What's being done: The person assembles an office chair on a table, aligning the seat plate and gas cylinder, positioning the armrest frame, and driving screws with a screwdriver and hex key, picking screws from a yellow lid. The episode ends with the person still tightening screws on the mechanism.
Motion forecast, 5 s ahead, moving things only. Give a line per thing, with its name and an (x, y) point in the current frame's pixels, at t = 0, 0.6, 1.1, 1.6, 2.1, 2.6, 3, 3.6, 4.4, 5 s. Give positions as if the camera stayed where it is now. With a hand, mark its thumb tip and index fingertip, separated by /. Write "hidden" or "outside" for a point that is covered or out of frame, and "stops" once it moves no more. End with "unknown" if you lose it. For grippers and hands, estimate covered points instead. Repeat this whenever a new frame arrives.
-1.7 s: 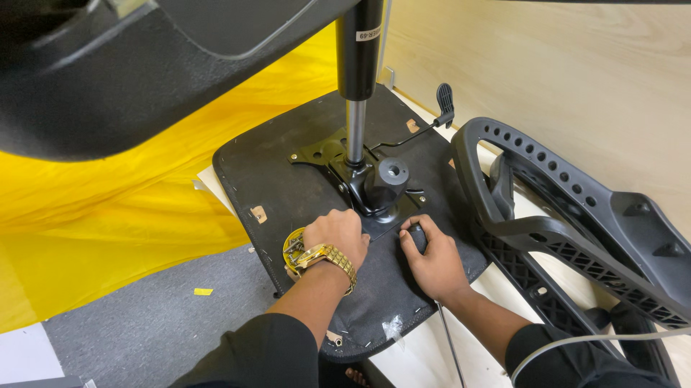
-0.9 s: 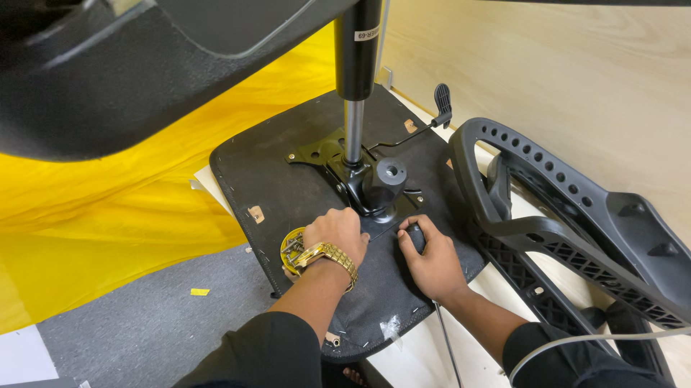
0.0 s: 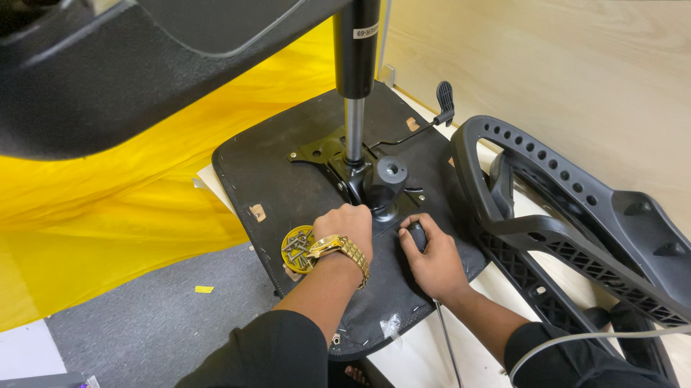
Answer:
left hand: (356, 240)/(357, 231) (355, 245)/(356, 233) (364, 241)/(351, 235) (364, 239)/(348, 237) (365, 239)/(350, 236) (365, 243)/(353, 235) (372, 245)/(353, 235) (373, 244)/(353, 234) (361, 240)/(349, 237) (358, 240)/(351, 233)

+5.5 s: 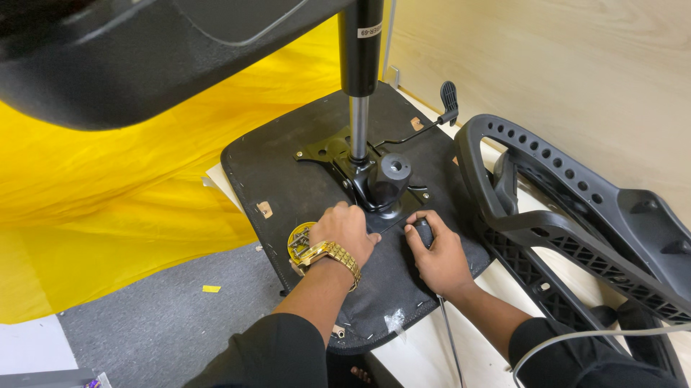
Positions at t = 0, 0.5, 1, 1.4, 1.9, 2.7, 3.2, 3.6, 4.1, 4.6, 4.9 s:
left hand: (378, 238)/(355, 227) (373, 243)/(351, 231) (363, 243)/(351, 230) (366, 239)/(351, 234) stops

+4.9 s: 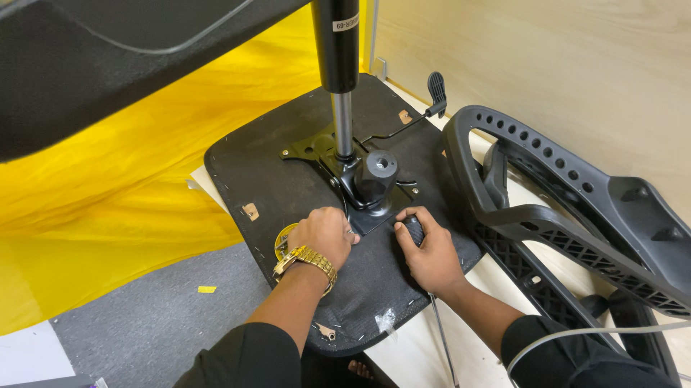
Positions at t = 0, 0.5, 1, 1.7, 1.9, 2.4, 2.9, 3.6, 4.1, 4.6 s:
left hand: (356, 237)/(344, 233) (354, 229)/(348, 236) (358, 235)/(349, 236) (359, 237)/(341, 230) (357, 234)/(342, 230) (351, 230)/(347, 231) (359, 217)/(347, 226) (295, 244)/(294, 247) (302, 241)/(304, 244) (334, 259)/(332, 249)

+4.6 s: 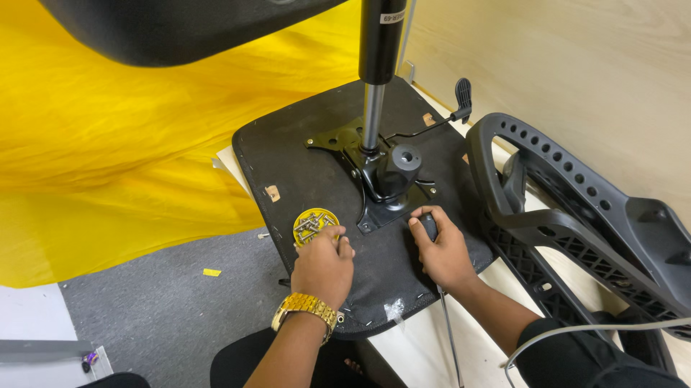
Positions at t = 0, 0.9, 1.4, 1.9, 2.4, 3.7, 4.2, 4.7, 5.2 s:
black-handled screwdriver: (430, 228) (506, 156) (508, 140) (503, 131) (491, 116) (449, 101) (486, 112) (454, 124) (449, 129)
left hand: (346, 241)/(343, 233) (410, 243)/(408, 221) (427, 233)/(429, 194) (422, 240)/(428, 196) (419, 242)/(424, 195) (415, 241)/(423, 196) (409, 238)/(421, 198) (409, 238)/(419, 199) (401, 238)/(415, 201)
right hand: (410, 221)/(411, 218) (500, 123)/(515, 110) (499, 130)/(522, 111) (488, 117)/(529, 104) (472, 106)/(508, 91) (434, 82)/(456, 83) (484, 91)/(488, 96) (448, 97)/(465, 106) (449, 99)/(469, 107)

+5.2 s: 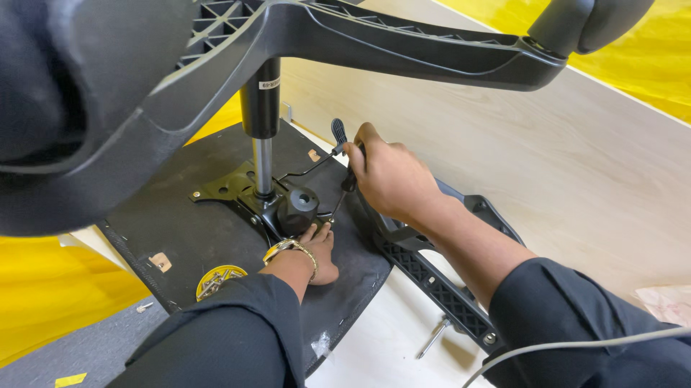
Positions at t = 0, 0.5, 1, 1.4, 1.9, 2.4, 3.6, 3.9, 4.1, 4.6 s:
black-handled screwdriver: (353, 172) (346, 171) (347, 167) (355, 163) (362, 166) (351, 162) (340, 161) (343, 164) stops
left hand: (323, 272)/(327, 231) (323, 272)/(327, 232) (325, 269)/(323, 235) (332, 266)/(322, 223) (327, 271)/(325, 224) (324, 269)/(325, 230) (344, 268)/(324, 214) stops
right hand: (349, 148)/(365, 151) (342, 136)/(354, 136) (342, 134)/(349, 134) (355, 135)/(364, 132) (366, 139)/(377, 142) (344, 129)/(363, 143) (333, 125)/(358, 140) (344, 127)/(361, 135) (343, 125)/(362, 140) (343, 124)/(363, 135)

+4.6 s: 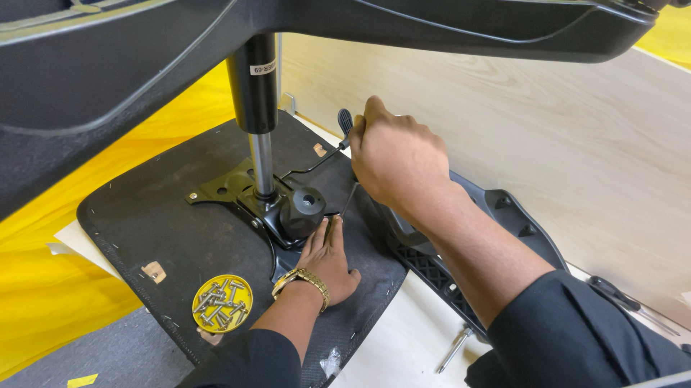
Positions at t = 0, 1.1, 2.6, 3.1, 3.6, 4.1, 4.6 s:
right hand: (354, 119)/(376, 129) (355, 120)/(380, 139) (346, 119)/(365, 121) (350, 126)/(367, 131) (338, 126)/(367, 141) (350, 126)/(372, 143) (360, 127)/(383, 145)

